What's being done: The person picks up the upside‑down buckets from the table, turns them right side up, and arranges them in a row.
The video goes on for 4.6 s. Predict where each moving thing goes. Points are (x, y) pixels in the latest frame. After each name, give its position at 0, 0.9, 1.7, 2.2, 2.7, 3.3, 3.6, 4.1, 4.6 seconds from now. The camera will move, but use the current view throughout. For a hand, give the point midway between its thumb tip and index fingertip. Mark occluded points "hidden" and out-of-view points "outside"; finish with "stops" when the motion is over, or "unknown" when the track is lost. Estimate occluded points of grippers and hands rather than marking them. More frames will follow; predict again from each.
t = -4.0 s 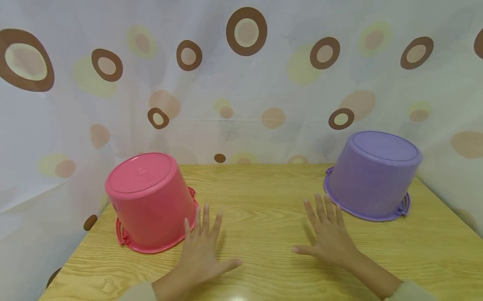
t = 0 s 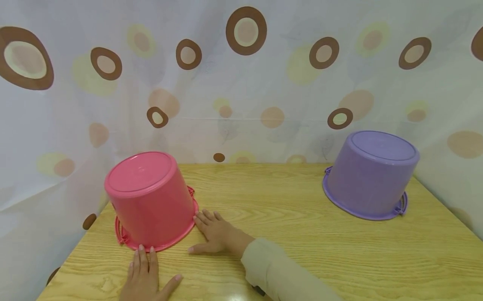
pink plastic bucket: (151, 201) (161, 196) (169, 193) (172, 192) (179, 189) (190, 187) (194, 187) (201, 185) (205, 185)
left hand: (176, 257) (177, 248) (174, 238) (174, 235) (178, 231) (186, 232) (188, 231) (193, 229) (196, 228)
right hand: (199, 228) (205, 228) (212, 225) (214, 222) unknown

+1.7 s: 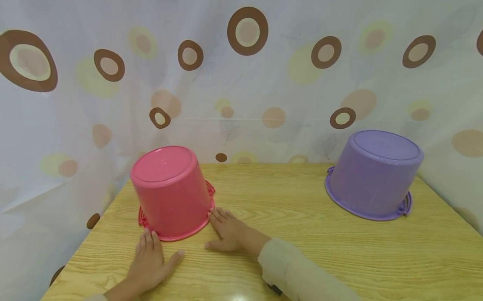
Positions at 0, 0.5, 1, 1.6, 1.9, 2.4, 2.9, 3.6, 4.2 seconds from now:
pink plastic bucket: (171, 193) (175, 192) (181, 189) (192, 188) (196, 187) (203, 185) (207, 186) (212, 185) hidden
left hand: (176, 238) (176, 235) (180, 231) (188, 232) (191, 231) (195, 229) (198, 228) unknown

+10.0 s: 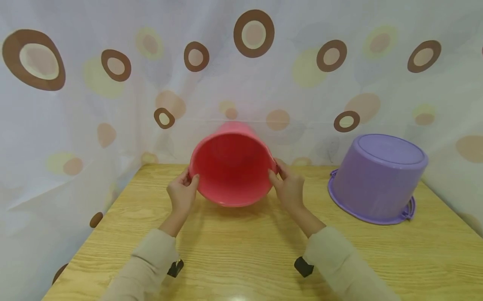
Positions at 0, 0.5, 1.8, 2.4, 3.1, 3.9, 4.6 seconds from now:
pink plastic bucket: (233, 164) (234, 160) (237, 170) (235, 177) (230, 177) stops
left hand: (202, 169) (201, 157) (203, 152) (204, 153) (201, 151) (195, 148) (202, 150)
right hand: (274, 164) (279, 152) (281, 150) (276, 153) (269, 151) (269, 146) (277, 160)

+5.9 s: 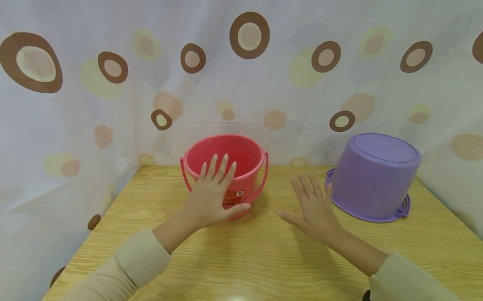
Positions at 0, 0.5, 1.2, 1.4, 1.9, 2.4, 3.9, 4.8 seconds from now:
left hand: (247, 183) (258, 192) (281, 210) (287, 214) (299, 223) (307, 218) (335, 220) (344, 221)
right hand: (288, 192) (306, 201) (324, 207) (330, 208) (339, 214) (348, 216) (354, 222) (359, 228)

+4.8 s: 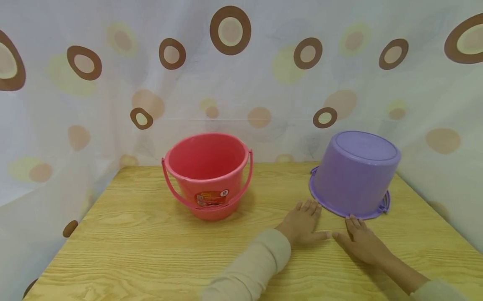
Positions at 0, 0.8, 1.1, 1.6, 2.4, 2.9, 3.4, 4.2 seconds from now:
purple plastic bucket: (355, 175) (355, 179) (354, 180) (351, 179) (341, 177) (334, 176) (328, 176) (321, 177)

